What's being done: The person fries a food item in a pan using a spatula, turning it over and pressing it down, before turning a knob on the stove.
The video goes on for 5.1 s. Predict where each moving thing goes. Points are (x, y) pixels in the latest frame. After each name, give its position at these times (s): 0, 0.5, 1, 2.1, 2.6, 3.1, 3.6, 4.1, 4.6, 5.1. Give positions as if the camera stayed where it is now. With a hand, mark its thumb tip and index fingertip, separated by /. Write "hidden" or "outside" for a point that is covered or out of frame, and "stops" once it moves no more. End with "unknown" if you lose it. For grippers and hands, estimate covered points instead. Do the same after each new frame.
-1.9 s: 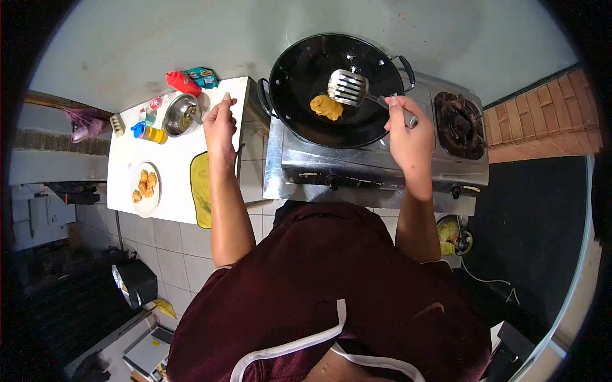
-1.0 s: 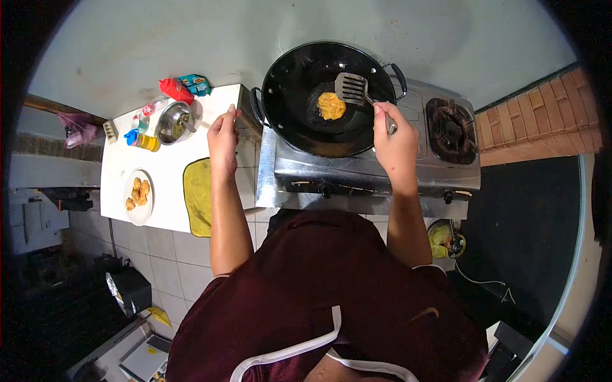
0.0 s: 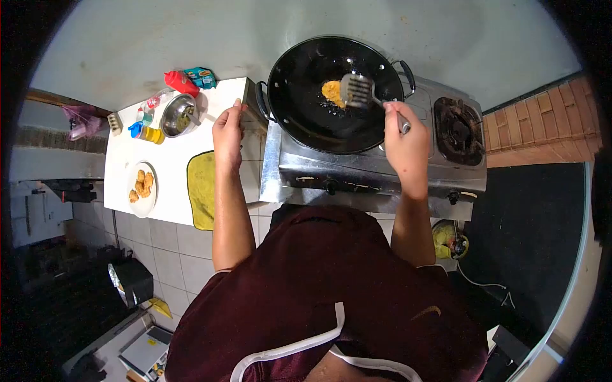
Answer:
slotted metal spatula: (374, 98) (370, 94) (380, 101) (378, 88) (364, 107) (356, 94) (376, 92) (381, 99) (382, 88) (367, 99)
golden fried fritter: (335, 93) (337, 95) (333, 101) (336, 106) (333, 106) (337, 103) (339, 96) (339, 92) (333, 95) (319, 101)
right hand: (390, 105)/(390, 102) (388, 101)/(386, 100) (392, 107)/(393, 105) (390, 94)/(391, 92) (382, 108)/(382, 108) (374, 105)/(374, 102) (388, 100)/(390, 97) (394, 101)/(395, 100) (393, 91)/(393, 91) (392, 94)/(387, 99)

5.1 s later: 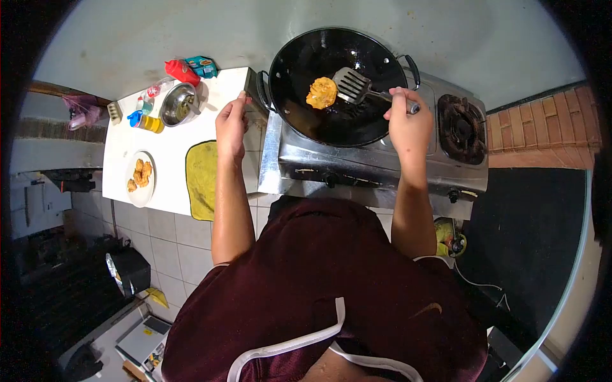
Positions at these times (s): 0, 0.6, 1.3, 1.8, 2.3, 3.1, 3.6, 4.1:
slotted metal spatula: (370, 92) (353, 85) (375, 85) (371, 96) (363, 92) (369, 97) (365, 95) (358, 92)
golden fried fritter: (321, 93) (318, 100) (330, 97) (330, 99) (319, 97) (330, 99) stops
left hand: (243, 92)/(252, 100) (224, 89)/(235, 93) (229, 90)/(240, 97) (229, 90)/(244, 98) (227, 90)/(238, 96) (224, 92)/(235, 98) stops
right hand: (397, 88)/(391, 93) (380, 86)/(376, 90) (390, 90)/(390, 91) (392, 86)/(391, 92) (393, 86)/(387, 92) (390, 93)/(391, 95) (381, 97)/(381, 96) (370, 99)/(372, 92)

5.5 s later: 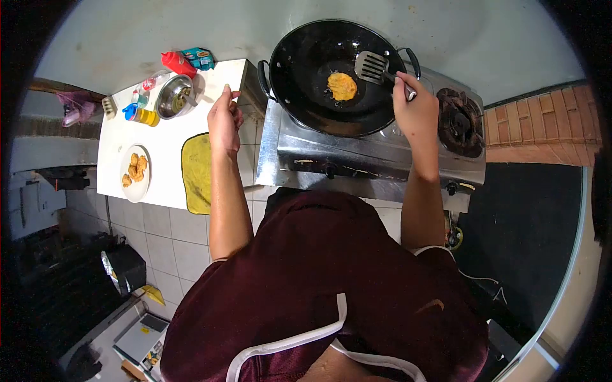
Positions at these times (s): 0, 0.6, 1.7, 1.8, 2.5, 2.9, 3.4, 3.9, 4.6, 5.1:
slotted metal spatula: (385, 74) (375, 82) (352, 105) (352, 108) (361, 111) (374, 115) (365, 121) (351, 119) (344, 125) (333, 120)
golden fried fritter: (341, 86) (335, 88) (323, 96) (323, 97) (325, 108) (337, 111) (333, 120) (319, 122) (308, 127) (305, 112)
left hand: (228, 84)/(239, 92) (231, 82)/(242, 90) (242, 113)/(246, 126) (234, 121)/(240, 133) (332, 171)/(316, 177) (332, 170)/(322, 164) (268, 180)/(263, 191) (216, 198)/(219, 207) (206, 190)/(209, 196) (226, 146)/(225, 161)
right hand: (398, 78)/(400, 73) (399, 81)/(398, 82) (379, 123)/(378, 114) (376, 128)/(374, 118) (388, 109)/(379, 104) (393, 105)/(386, 104) (390, 107)/(386, 107) (375, 108)/(376, 103) (368, 113)/(370, 107) (353, 130)/(355, 123)

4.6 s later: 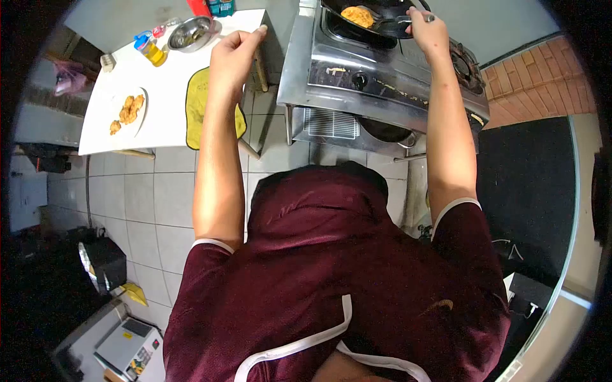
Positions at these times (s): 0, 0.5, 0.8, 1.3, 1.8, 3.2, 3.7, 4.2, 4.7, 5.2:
slotted metal spatula: (386, 21) (381, 11) (390, 9) (398, 9) (389, 8) (383, 5) stops
golden fried fritter: (358, 16) (358, 4) outside outside outside outside outside outside outside outside
left hand: (265, 28)/(258, 46) (287, 8)/(282, 22) outside/(295, 3) outside outside outside outside stops
right hand: (410, 6)/(406, 10) (400, 16)/(397, 17) (407, 25)/(404, 21) (415, 31)/(413, 23) (410, 29)/(409, 22) (403, 28)/(401, 18) stops

